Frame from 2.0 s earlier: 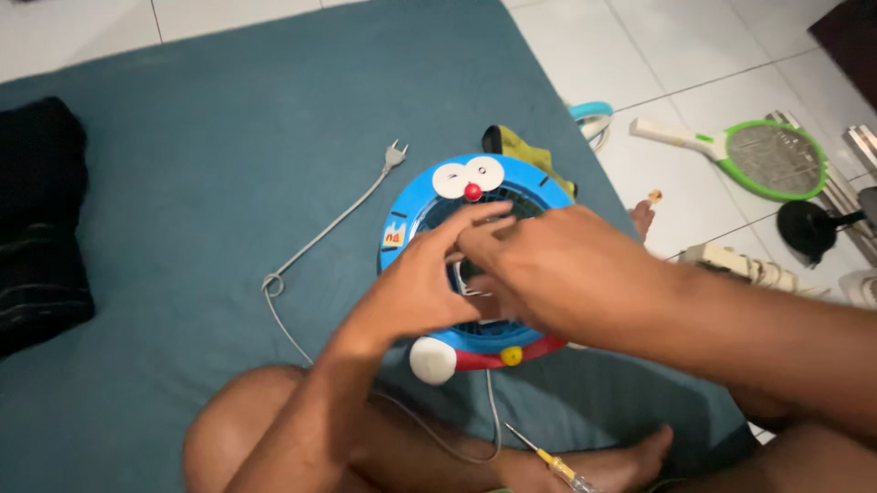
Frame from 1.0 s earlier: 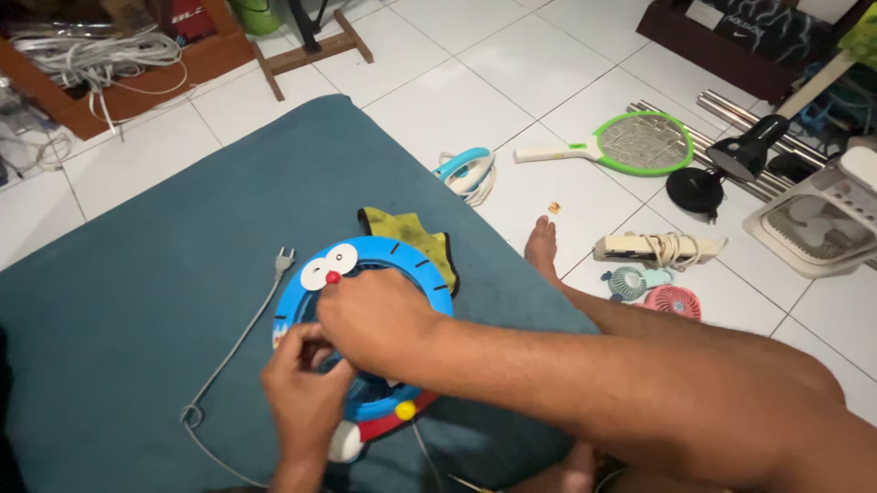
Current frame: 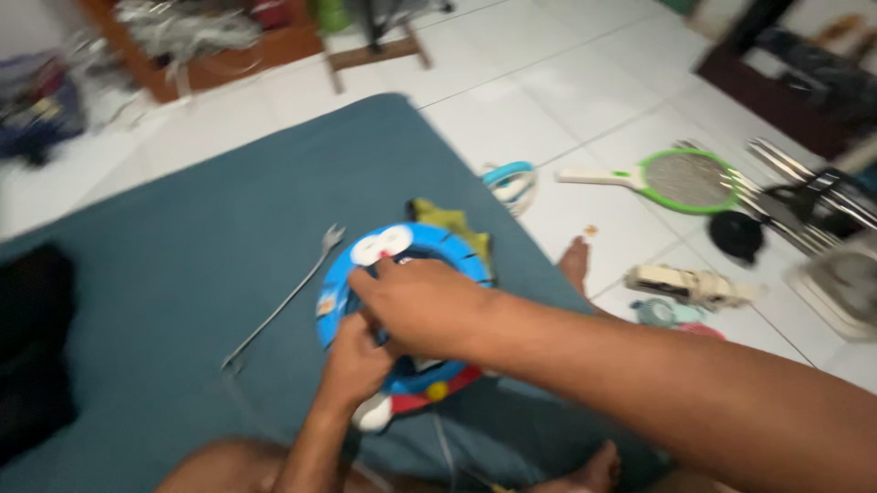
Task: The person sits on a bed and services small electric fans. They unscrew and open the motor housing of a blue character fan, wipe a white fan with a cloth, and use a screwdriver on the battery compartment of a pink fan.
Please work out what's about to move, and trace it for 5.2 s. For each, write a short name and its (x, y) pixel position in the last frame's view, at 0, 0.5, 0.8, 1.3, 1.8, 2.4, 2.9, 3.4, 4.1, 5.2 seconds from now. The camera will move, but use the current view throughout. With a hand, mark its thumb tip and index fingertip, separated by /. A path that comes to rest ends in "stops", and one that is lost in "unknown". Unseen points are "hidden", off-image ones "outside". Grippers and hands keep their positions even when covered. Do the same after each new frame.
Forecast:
black and green screwdriver: hidden (358, 330) (336, 333) (351, 333) (341, 325) (330, 317) (327, 346) (350, 330) (418, 301) (475, 256)
left hand: (415, 331)/(409, 309) (424, 317)/(405, 283) (430, 314)/(419, 277) (425, 315)/(400, 271) (416, 306)/(392, 263) (410, 299)/(379, 248) (415, 315)/(376, 250) (416, 306)/(408, 291) (329, 308)/(337, 296) (392, 296)/(393, 285)
right hand: (390, 332)/(375, 289) (398, 313)/(411, 287) (408, 316)/(400, 289) (390, 302)/(403, 281) (386, 297)/(400, 270) (381, 311)/(382, 258) (396, 311)/(376, 295) (408, 311)/(398, 291) (557, 207)/(548, 208) (574, 240)/(567, 239)

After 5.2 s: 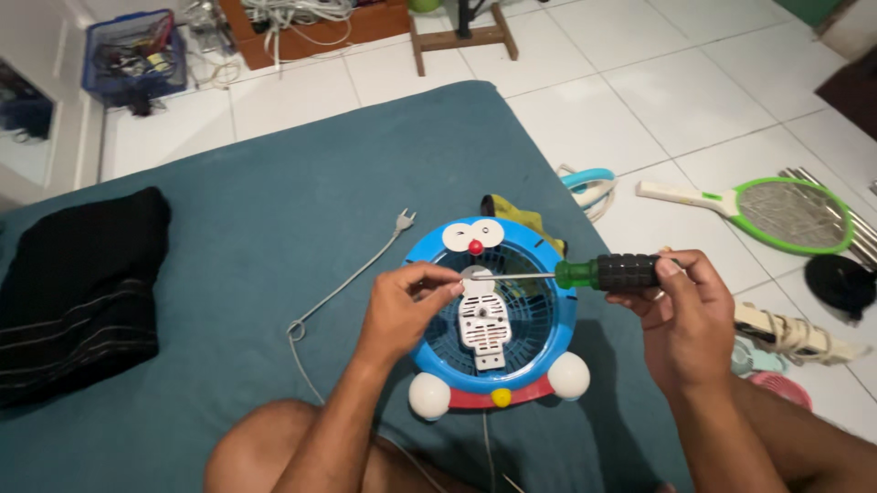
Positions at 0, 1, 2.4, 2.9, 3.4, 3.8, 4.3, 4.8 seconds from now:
black and green screwdriver: (589, 273) (561, 282) (595, 467) stops
yellow and clear tester screwdriver: (514, 483) (514, 483) (558, 486) (531, 331) (523, 325) (516, 293) (492, 265) (475, 259)
small metal screw: (465, 278) (465, 290) (483, 308) (476, 302) (480, 307) (482, 279) hidden hidden
left hand: (459, 290)/(460, 279) (460, 296)/(459, 285) (478, 316)/(480, 303) (469, 308)/(471, 297) (473, 308)/(474, 299) (477, 288)/(481, 277) (467, 280)/(475, 263) (469, 279)/(473, 268)
right hand: (667, 265)/(658, 261) (657, 269)/(652, 263) outside/(585, 482) (562, 339)/(559, 315) (561, 336)/(560, 319) (535, 298)/(543, 290) (491, 266)/(499, 256) (474, 259)/(481, 246)

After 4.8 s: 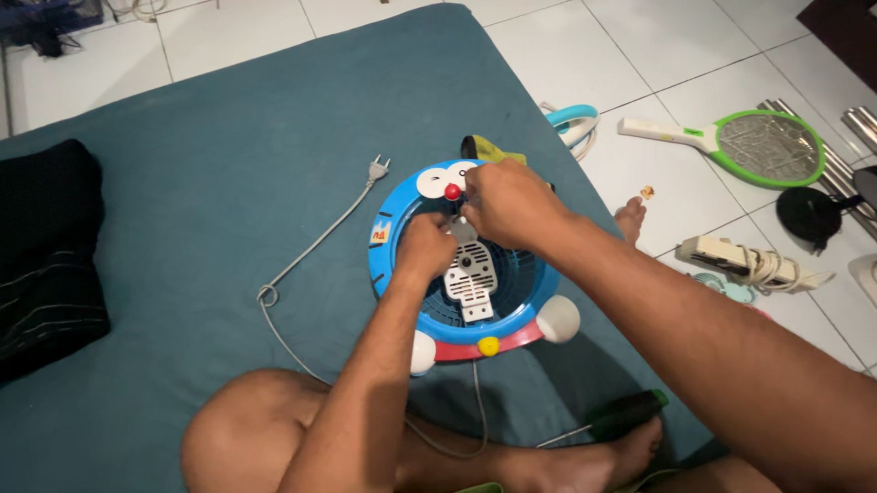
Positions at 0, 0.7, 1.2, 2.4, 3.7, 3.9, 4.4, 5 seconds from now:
blue Doraemon character fan: (466, 257) (467, 259) (467, 257) (471, 253) (476, 271) (474, 272) (477, 272) (482, 275)
yellow and clear tester screwdriver: (463, 205) hidden hidden hidden (498, 206) (498, 215) (488, 218) (497, 219)
left hand: (451, 229)/(454, 218) (452, 229)/(457, 208) (456, 210)/(458, 204) (467, 206)/(453, 180) (442, 222)/(414, 196) (440, 222)/(409, 196) (443, 223)/(413, 196) (448, 222)/(417, 193)
right hand: (459, 207)/(465, 192) (451, 206)/(449, 185) (450, 204)/(443, 179) (444, 190)/(474, 183) (507, 215)/(530, 206) (492, 217)/(522, 214) (491, 210)/(521, 218) (485, 202)/(520, 208)

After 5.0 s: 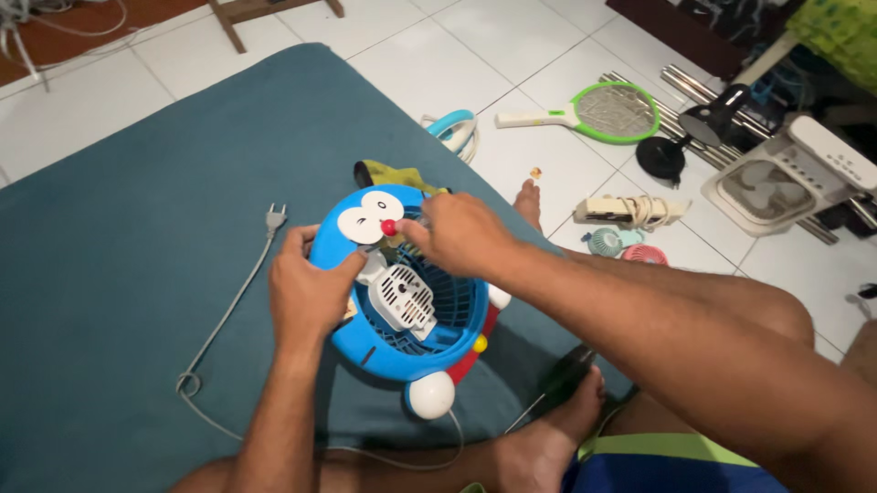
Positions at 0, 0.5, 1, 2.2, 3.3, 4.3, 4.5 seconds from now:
yellow and clear tester screwdriver: (400, 236) (401, 241) (369, 254) (387, 246) (401, 244) (382, 246) (389, 244)
left hand: (360, 250)/(322, 231) (359, 250)/(320, 230) (349, 246)/(313, 225) (342, 240)/(302, 224) (356, 252)/(316, 237) stops
right hand: (388, 222)/(423, 218) (383, 219)/(416, 220) (345, 256)/(353, 217) (380, 250)/(371, 211) (396, 258)/(409, 215) (378, 238)/(386, 225) (385, 232)/(417, 247)

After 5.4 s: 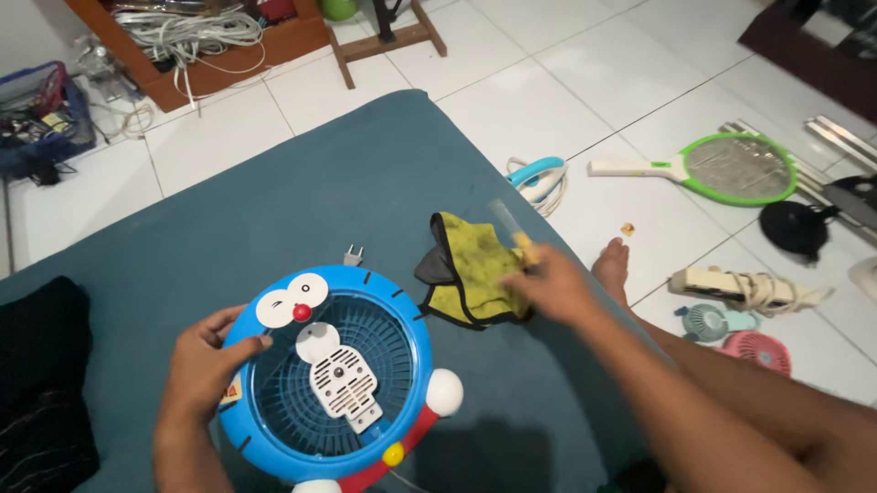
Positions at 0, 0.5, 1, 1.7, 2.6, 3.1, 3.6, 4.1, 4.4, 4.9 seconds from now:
blue Doraemon character fan: (333, 377) (345, 367) (352, 365) (357, 359) (401, 314) stops
yellow and clear tester screwdriver: (521, 240) (422, 124) (437, 174) (449, 213) (447, 275) (505, 305) (501, 306) (497, 303) (495, 301) (486, 302)
yellow and gray cloth: (473, 270) (455, 197) (423, 75) (335, 209) stops
small metal screw: hidden hidden (442, 225) hidden (429, 312) (404, 307) (408, 310) (404, 310) (404, 310) (423, 326)
left hand: (269, 341)/(260, 307) (307, 295)/(272, 247) (329, 53)/(334, 66) (293, 354)/(274, 335) (431, 320)/(429, 306) (401, 313)/(405, 304) (406, 320)/(409, 308) (403, 318)/(405, 307) (403, 320)/(405, 310) (415, 339)/(425, 326)
right hand: (514, 277)/(528, 257) (446, 142)/(456, 146) unknown

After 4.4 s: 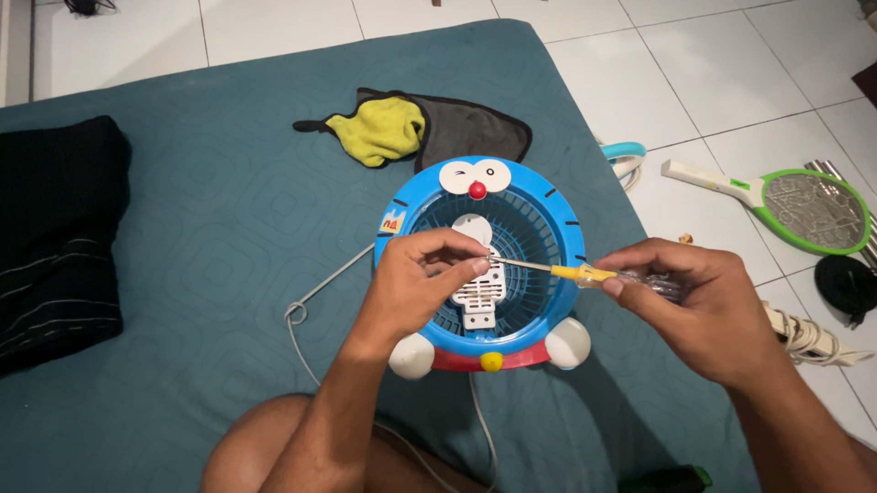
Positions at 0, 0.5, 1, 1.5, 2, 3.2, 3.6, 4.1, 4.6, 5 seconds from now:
yellow and clear tester screwdriver: (586, 275) (587, 273) (527, 313) (520, 316) (512, 321) (497, 312) (494, 310) (499, 308) (494, 294) (498, 306)
small metal screw: (492, 257) (505, 280) hidden hidden hidden hidden hidden hidden hidden hidden
left hand: (483, 268)/(485, 258) (486, 290)/(499, 280) (468, 335)/(482, 329) (471, 334)/(477, 330) (477, 331)/(481, 323) (474, 317)/(499, 299) (505, 326)/(497, 297) (500, 319)/(511, 296) (510, 324)/(519, 290) (512, 328)/(522, 294)
right hand: (612, 290)/(601, 271) (594, 293)/(593, 268) (532, 326)/(520, 305) (531, 332)/(520, 311) (532, 339)/(519, 320) (525, 339)/(509, 319) (500, 320)/(495, 287) (500, 320)/(487, 280) (514, 313)/(509, 284) (505, 319)/(506, 295)

